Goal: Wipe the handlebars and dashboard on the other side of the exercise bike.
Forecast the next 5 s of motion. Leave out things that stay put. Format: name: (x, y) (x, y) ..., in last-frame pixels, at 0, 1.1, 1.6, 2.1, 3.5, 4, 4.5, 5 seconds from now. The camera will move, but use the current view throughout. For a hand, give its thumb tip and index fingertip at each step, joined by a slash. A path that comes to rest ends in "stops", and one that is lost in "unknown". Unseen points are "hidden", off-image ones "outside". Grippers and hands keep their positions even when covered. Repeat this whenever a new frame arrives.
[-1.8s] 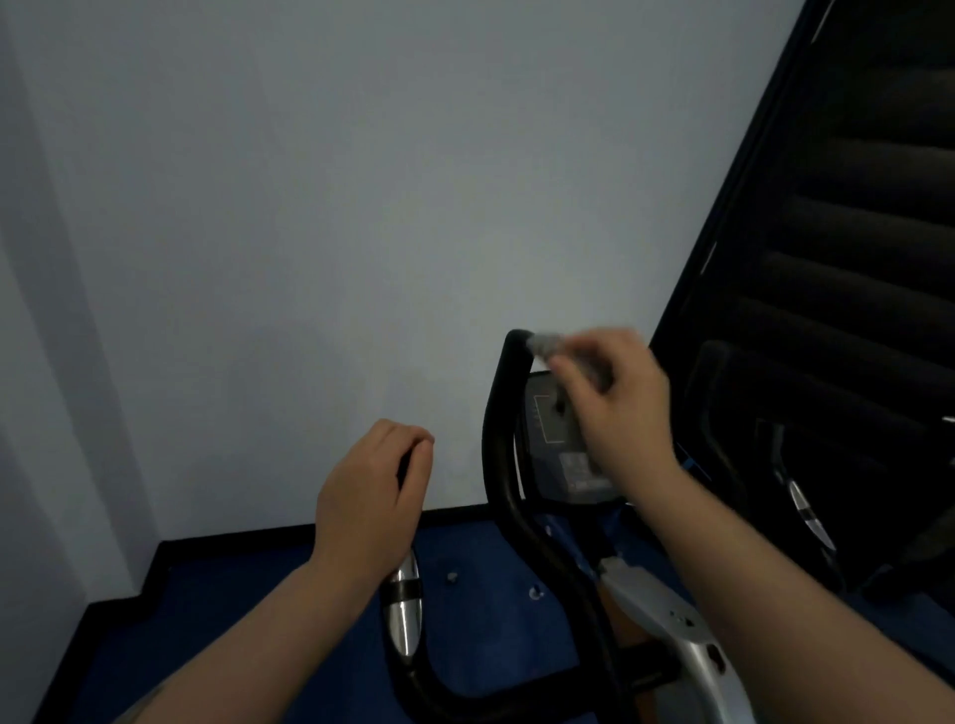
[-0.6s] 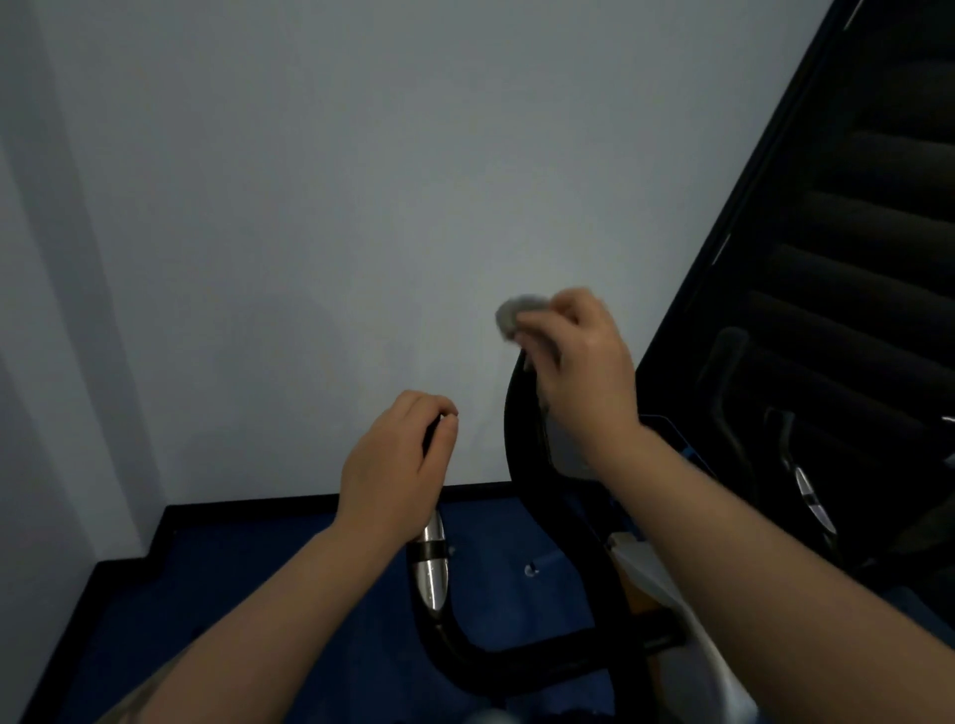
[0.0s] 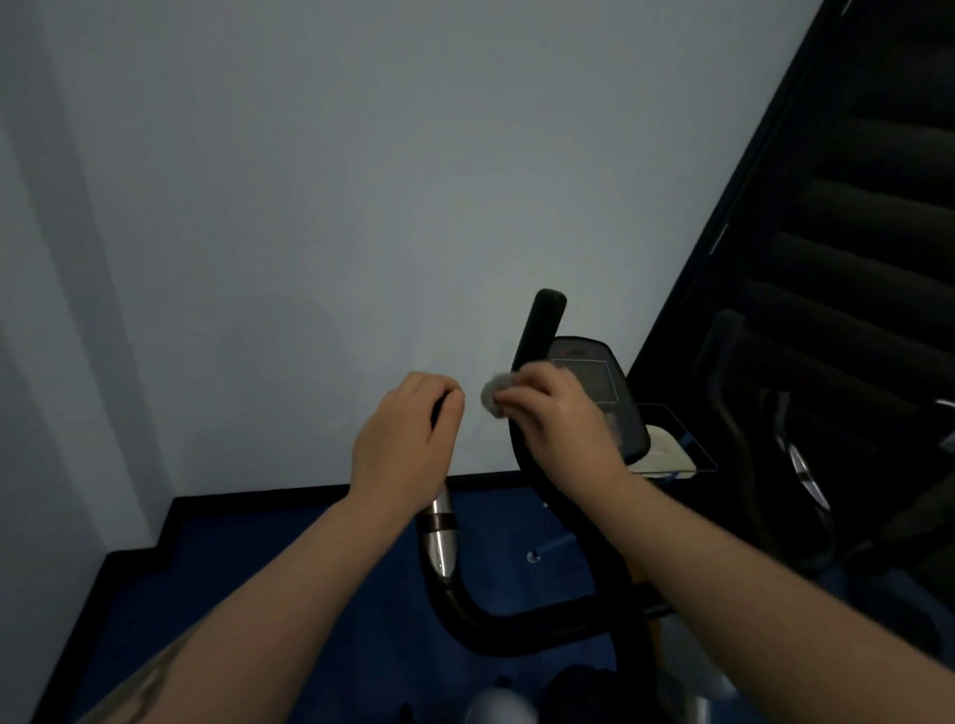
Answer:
gray cleaning cloth: (498, 394) (591, 333) (537, 406) (575, 491) (648, 589) (655, 601) (561, 623) (513, 623)
left hand: (455, 391)/(465, 398) (458, 395)/(463, 404) (460, 399)/(467, 401) (557, 539)/(571, 509) (602, 630)/(603, 598) (577, 614)/(591, 596) (496, 630)/(516, 616) (453, 520)/(477, 521)
right hand: (507, 402)/(503, 395) (583, 332)/(593, 309) (528, 410)/(528, 404) (578, 506)/(575, 471) (640, 616)/(636, 572) (659, 608)/(652, 575) (582, 636)/(549, 606) (513, 635)/(499, 582)

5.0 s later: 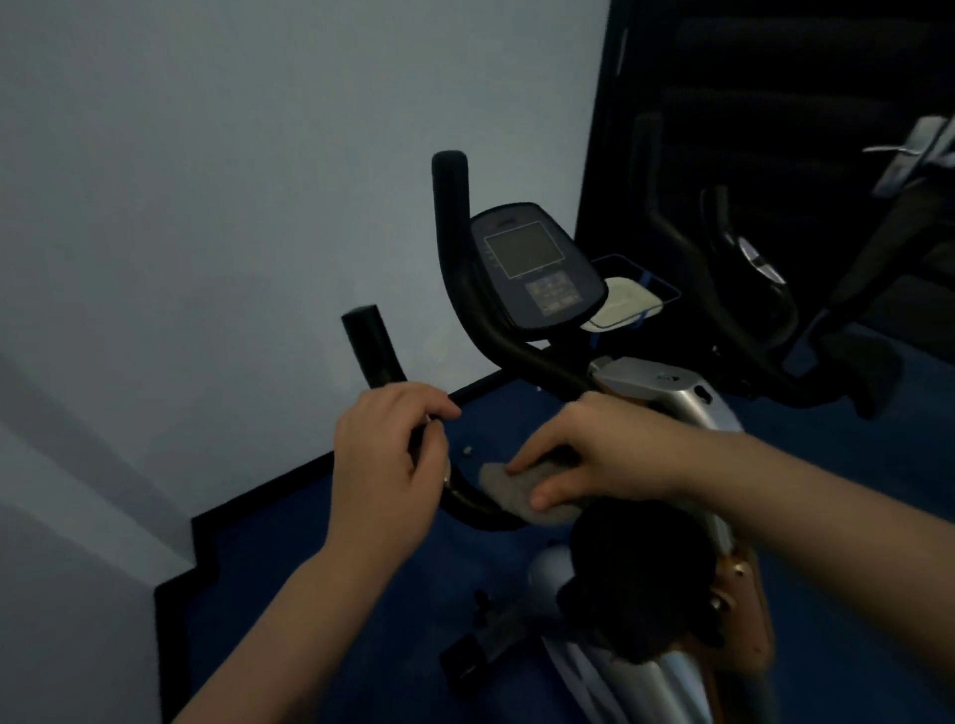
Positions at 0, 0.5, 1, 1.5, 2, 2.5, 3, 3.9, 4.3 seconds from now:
gray cleaning cloth: (522, 491) (472, 473) (407, 414) (387, 381) (330, 308) (354, 358) (452, 465) (490, 507) (458, 513)
left hand: (430, 425)/(454, 416) (424, 426)/(397, 342) (387, 390)/(368, 297) (339, 348)/(357, 293) (288, 319)/(319, 313) (303, 315)/(327, 309) (429, 390)/(442, 397) (442, 389)/(425, 412) (431, 391)/(422, 415)
right hand: (525, 500)/(498, 462) (431, 483)/(447, 474) (383, 416)/(429, 374) (367, 395)/(395, 348) (319, 310)/(314, 296) (353, 338)/(372, 321) (462, 450)/(474, 432) (525, 469)/(554, 483) (514, 477)/(513, 507)

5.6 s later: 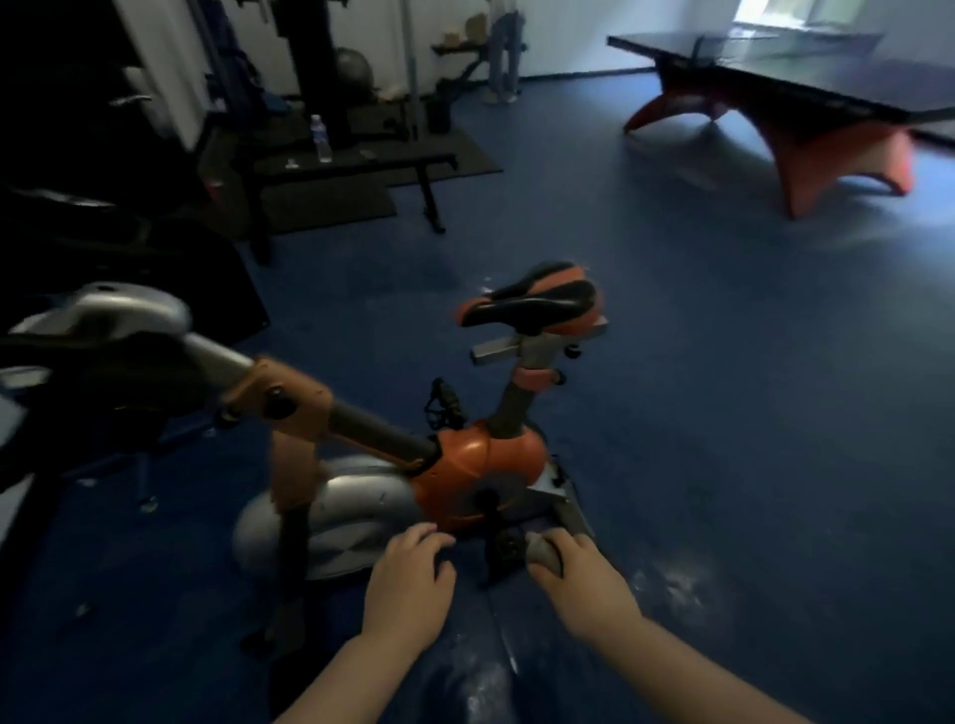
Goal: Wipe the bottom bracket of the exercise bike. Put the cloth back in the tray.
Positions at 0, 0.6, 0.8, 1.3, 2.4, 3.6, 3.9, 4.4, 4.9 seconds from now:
gray cleaning cloth: (542, 552) (723, 502) (738, 461) (732, 381) (665, 254) (487, 204) (427, 209) (336, 201) (257, 202)
left hand: (448, 553)/(455, 528) (625, 490)/(628, 484) (652, 441)/(656, 438) (662, 376)/(666, 375) (630, 271)/(625, 274) (487, 234)/(481, 238) (427, 238)/(422, 244) (334, 234)/(329, 239) (256, 231)/(250, 238)
right hand: (530, 558)/(536, 539) (715, 500)/(721, 499) (733, 459)/(737, 464) (733, 382)/(733, 383) (664, 252)/(664, 254) (488, 203)/(483, 205) (428, 207)/(425, 213) (336, 202)/(335, 200) (257, 203)/(257, 201)

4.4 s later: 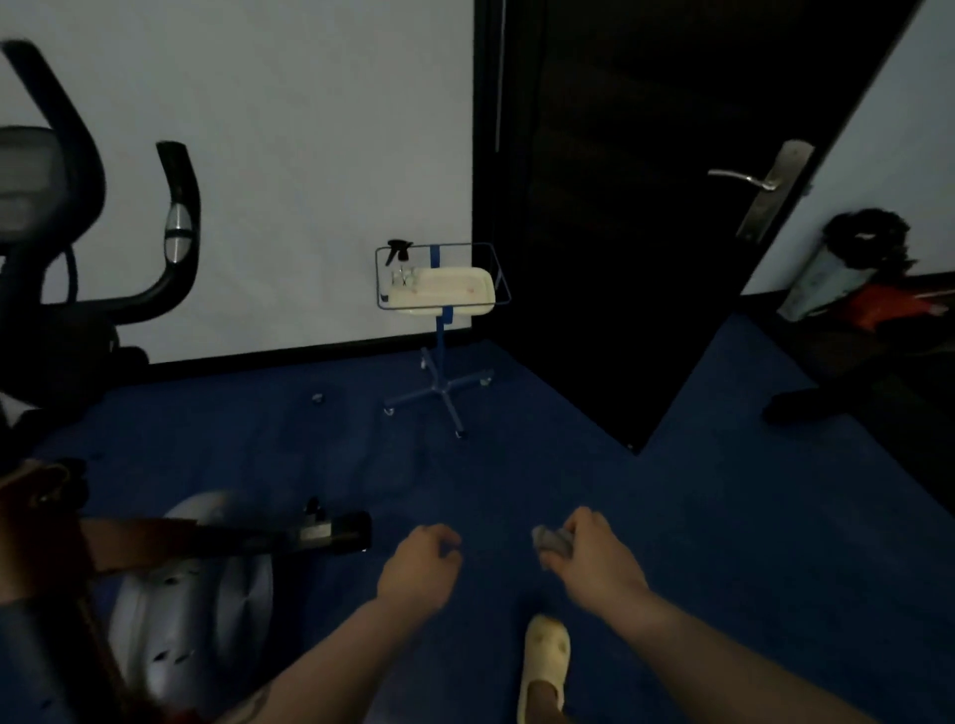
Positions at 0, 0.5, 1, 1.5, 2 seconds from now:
gray cleaning cloth: (552, 540) (556, 393) (490, 314) (471, 281) (452, 268)
left hand: (452, 549)/(458, 538) (477, 410)/(479, 406) (422, 318)/(424, 319) (406, 285)/(408, 288) (410, 262)/(409, 265)
right hand: (540, 542)/(564, 537) (546, 395)/(563, 391) (483, 316)/(495, 313) (466, 280)/(474, 280) (449, 266)/(457, 268)

